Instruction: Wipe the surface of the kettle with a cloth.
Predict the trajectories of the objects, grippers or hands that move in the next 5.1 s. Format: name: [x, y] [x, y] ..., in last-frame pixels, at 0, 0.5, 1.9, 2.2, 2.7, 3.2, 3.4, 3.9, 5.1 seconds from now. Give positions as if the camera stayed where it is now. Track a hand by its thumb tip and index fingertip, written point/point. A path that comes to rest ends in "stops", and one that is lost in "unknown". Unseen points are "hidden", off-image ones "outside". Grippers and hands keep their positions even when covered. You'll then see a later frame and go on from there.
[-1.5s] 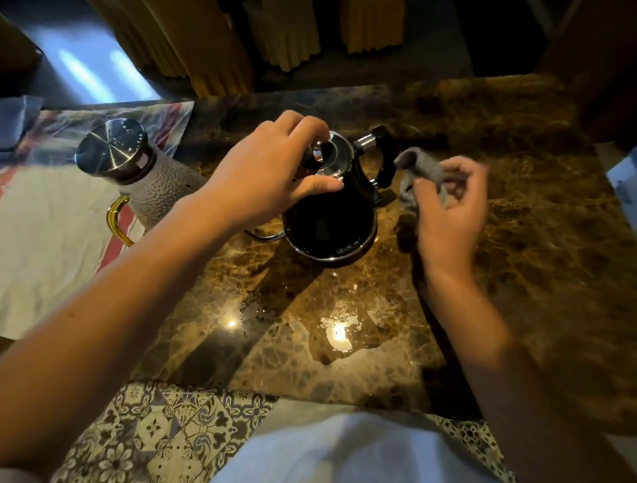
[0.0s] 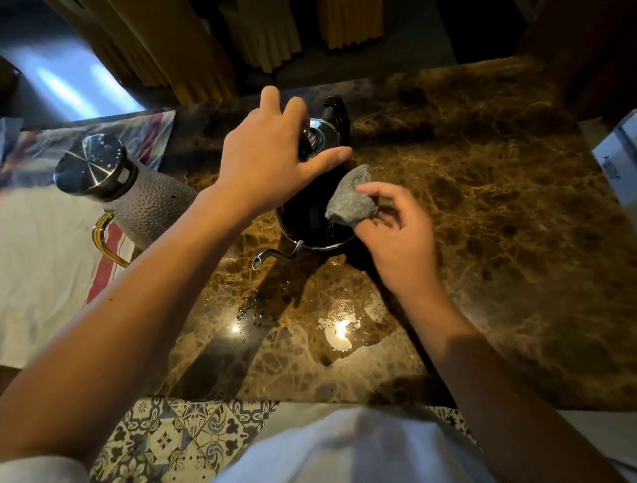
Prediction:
black gooseneck kettle: [317, 194] [323, 194] [328, 194] [326, 195] [340, 193] [335, 202] [331, 213] [327, 207] [327, 207]
small gray cloth: [350, 198] [340, 258] [357, 76] [323, 90] [390, 105] [386, 183] [357, 210] [358, 206] [339, 339]
left hand: [347, 144]/[298, 113] [347, 143]/[298, 110] [345, 146]/[300, 109] [347, 152]/[299, 117] [349, 161]/[318, 118] [332, 161]/[316, 114] [313, 169]/[310, 134] [293, 166]/[288, 141] [343, 300]/[361, 288]
right hand: [359, 222]/[359, 193] [343, 263]/[337, 251] [364, 79]/[366, 72] [331, 92]/[330, 85] [397, 113]/[394, 109] [390, 202]/[391, 192] [358, 233]/[363, 219] [368, 201]/[366, 197] [351, 344]/[349, 312]

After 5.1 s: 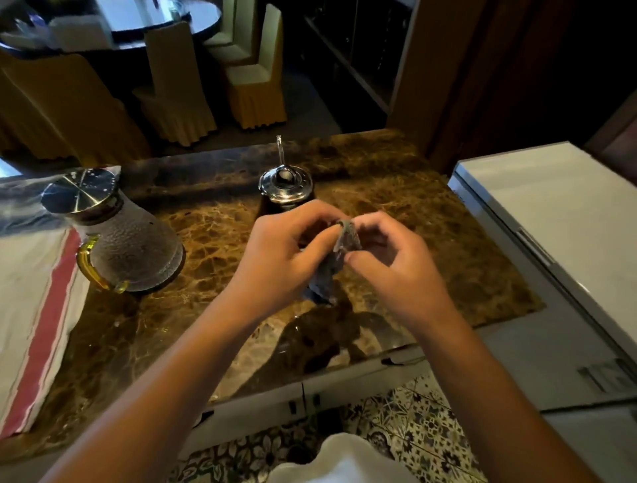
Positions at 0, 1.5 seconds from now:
small gray cloth: [336, 254] [476, 220]
left hand: [336, 226]/[345, 220] [440, 191]/[451, 204]
right hand: [344, 253]/[339, 236] [506, 194]/[506, 194]

